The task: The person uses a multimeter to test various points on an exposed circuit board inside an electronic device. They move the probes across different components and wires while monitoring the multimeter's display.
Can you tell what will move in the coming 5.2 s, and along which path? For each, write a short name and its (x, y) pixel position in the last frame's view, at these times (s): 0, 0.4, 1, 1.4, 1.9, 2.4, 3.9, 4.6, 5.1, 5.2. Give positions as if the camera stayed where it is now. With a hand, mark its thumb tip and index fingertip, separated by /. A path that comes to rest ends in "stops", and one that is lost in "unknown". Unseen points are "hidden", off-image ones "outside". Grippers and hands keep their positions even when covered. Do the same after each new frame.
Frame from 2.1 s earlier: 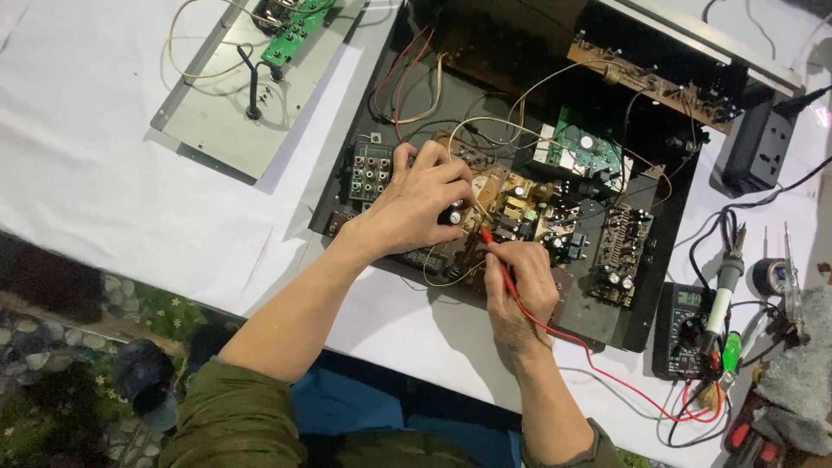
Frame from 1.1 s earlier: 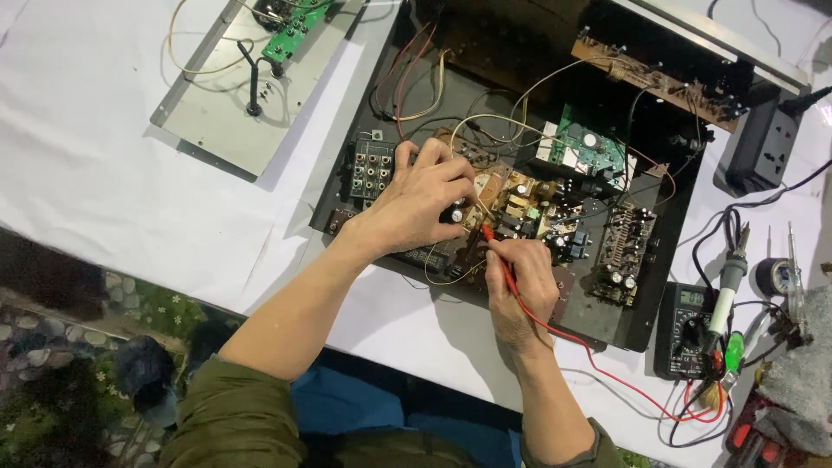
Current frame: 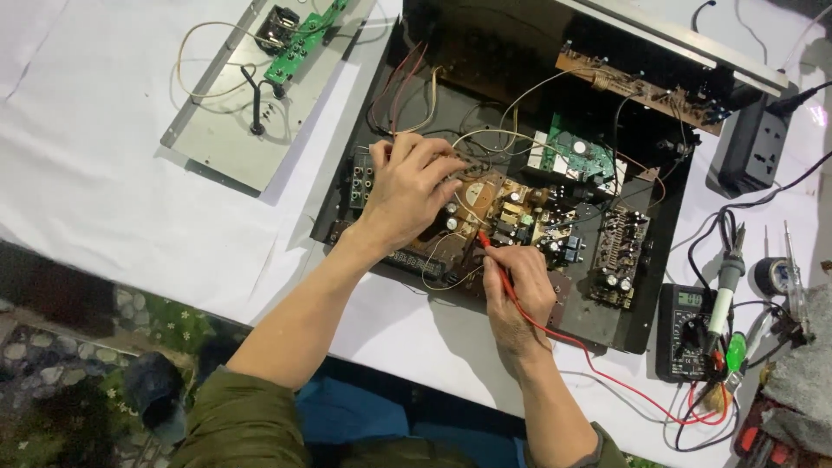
red multimeter probe: (498, 266) (497, 269) (498, 266) (499, 266) (498, 266) (497, 266) (498, 266) (501, 272) (512, 280) (511, 278)
left hand: (462, 181)/(459, 167) (456, 184)/(457, 167) (463, 176)/(467, 171) (466, 178)/(472, 172) (462, 184)/(474, 178) (470, 222)/(467, 204) (468, 222)/(461, 212) (462, 203)/(466, 200) (468, 216)/(471, 205) (466, 209)/(473, 197)
right hand: (486, 256)/(485, 250) (485, 259)/(484, 252) (486, 255)/(484, 249) (488, 256)/(486, 250) (487, 256)/(484, 252) (487, 256)/(485, 252) (485, 256)/(484, 250) (493, 260)/(489, 256) (502, 262)/(496, 258) (500, 262)/(496, 258)

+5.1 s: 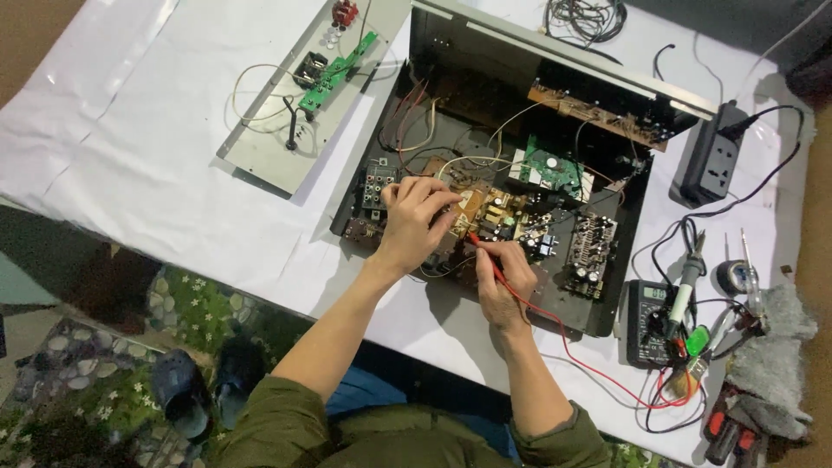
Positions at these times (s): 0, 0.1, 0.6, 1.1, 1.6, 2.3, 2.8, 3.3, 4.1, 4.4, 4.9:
red multimeter probe: (490, 263) (490, 261) (490, 262) (492, 259) (492, 261) (479, 259) (474, 258) (474, 257) (472, 261) (477, 257) (478, 255)
left hand: (455, 211)/(457, 201) (454, 206)/(459, 196) (491, 182)/(497, 175) (508, 156)/(513, 156) (470, 195)/(475, 192) (451, 233)/(453, 222) (445, 229)/(447, 203) stops
right hand: (482, 248)/(478, 244) (481, 248)/(478, 245) (482, 248)/(478, 247) (482, 246)/(480, 244) (483, 247)/(484, 245) (467, 249)/(469, 246) (464, 249)/(466, 246) (463, 248)/(465, 245) (459, 251)/(460, 250) (466, 246)/(467, 245) (467, 246)/(468, 244)

